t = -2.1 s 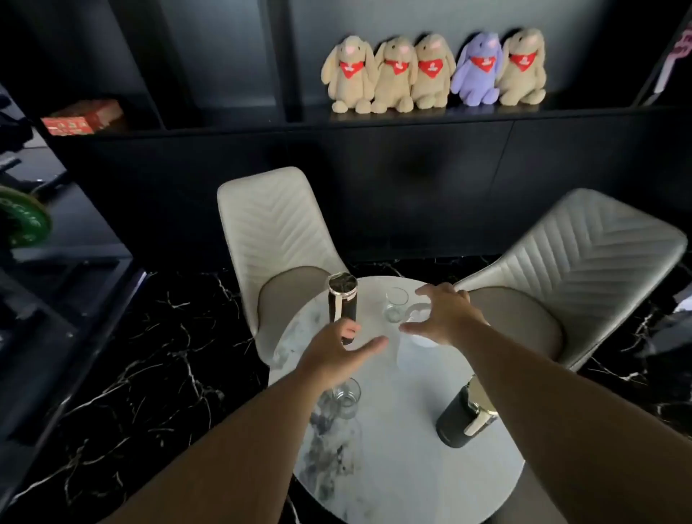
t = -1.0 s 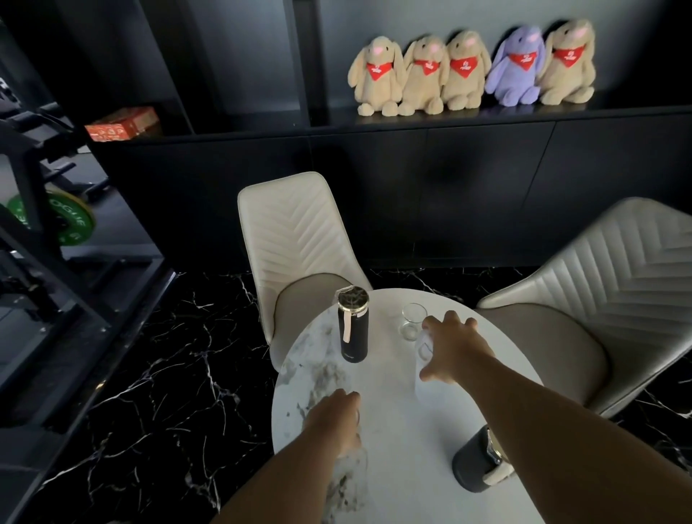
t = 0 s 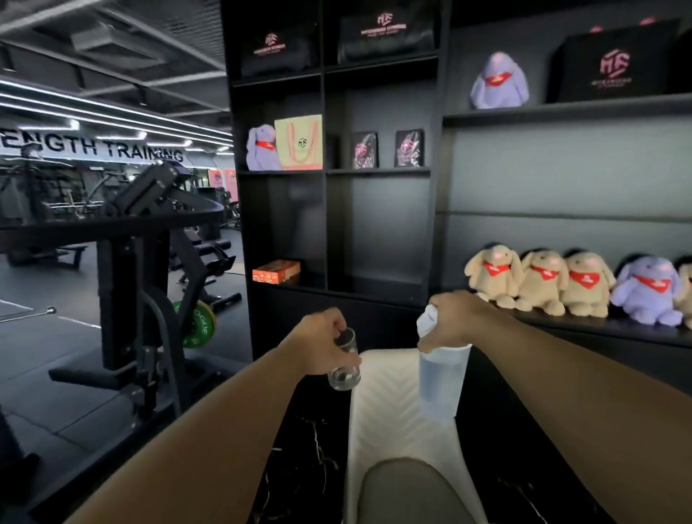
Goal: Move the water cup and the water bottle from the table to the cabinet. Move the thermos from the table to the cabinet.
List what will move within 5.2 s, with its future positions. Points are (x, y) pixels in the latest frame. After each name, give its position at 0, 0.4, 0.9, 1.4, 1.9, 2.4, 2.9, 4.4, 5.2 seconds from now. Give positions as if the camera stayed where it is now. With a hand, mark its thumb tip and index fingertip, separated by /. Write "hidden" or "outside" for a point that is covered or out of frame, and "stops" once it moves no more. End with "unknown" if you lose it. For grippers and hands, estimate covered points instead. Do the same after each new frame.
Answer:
clear drinking glass: (344, 361) (288, 297) (321, 268) (345, 265) (355, 262) (363, 262) (365, 264) hidden hidden
translucent water bottle with white lid: (442, 367) (350, 300) (358, 270) (375, 261) (399, 265) (410, 267) stops
left hand: (353, 358)/(341, 331) (302, 301)/(301, 279) (330, 273)/(329, 260) (352, 269)/(352, 260) (361, 270)/(363, 262) (368, 271)/(371, 262) (369, 271)/(371, 263) (358, 252)/(356, 247) (396, 244)/(403, 241)
right hand: (413, 348)/(430, 326) (339, 289)/(358, 279) (351, 261)/(363, 255) (370, 256)/(378, 250) (392, 261)/(405, 255) (403, 261)/(417, 255) (393, 255)/(403, 240) (367, 246)/(376, 238) (416, 249)/(440, 243)

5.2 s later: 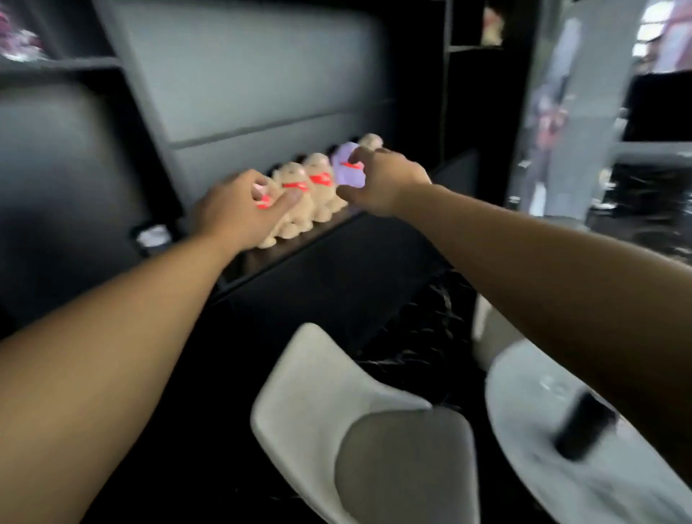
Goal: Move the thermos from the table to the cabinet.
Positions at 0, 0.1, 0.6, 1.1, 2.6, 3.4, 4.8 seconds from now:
black thermos with gold lid: (584, 428) (584, 428) (584, 428) (584, 428) (565, 413) (226, 398) (164, 278)
black thermos with gold lid: hidden hidden outside outside (680, 371) (265, 326) (180, 255)
left hand: (318, 197)/(287, 193) (379, 215)/(346, 205) (607, 334)/(538, 299) outside/(662, 349) (585, 394)/(564, 369) (225, 377)/(198, 334) (164, 263)/(150, 246)
right hand: (349, 192)/(365, 167) (407, 210)/(423, 185) (659, 311)/(678, 281) outside (687, 346)/(676, 318) (223, 311)/(228, 274) (166, 250)/(167, 232)

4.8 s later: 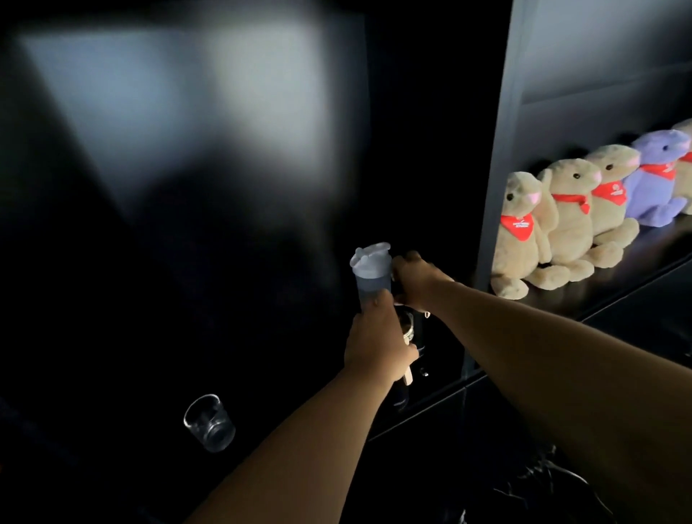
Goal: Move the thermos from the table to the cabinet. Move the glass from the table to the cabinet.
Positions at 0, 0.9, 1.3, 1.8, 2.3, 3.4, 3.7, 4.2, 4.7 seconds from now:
black thermos with gold lid: (400, 362) (415, 331) (424, 328) stops
black thermos with gold lid: (415, 310) (412, 280) stops
left hand: (412, 343)/(392, 303) (426, 308)/(406, 274) (439, 301)/(410, 263) (444, 304)/(412, 254) (478, 329)/(412, 271) unknown
right hand: (393, 295)/(394, 262) (390, 244)/(392, 217) (395, 240)/(396, 217) (399, 245)/(400, 224) (456, 267)/(459, 241) unknown

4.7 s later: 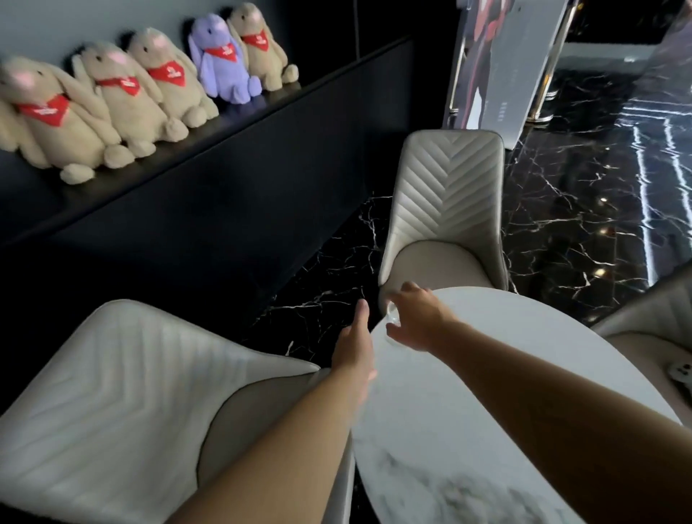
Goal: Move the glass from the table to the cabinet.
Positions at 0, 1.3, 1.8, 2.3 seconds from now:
clear drinking glass: (394, 317) outside outside outside
left hand: (365, 299)/(371, 325) outside outside outside
right hand: (390, 324)/(386, 300) outside outside outside

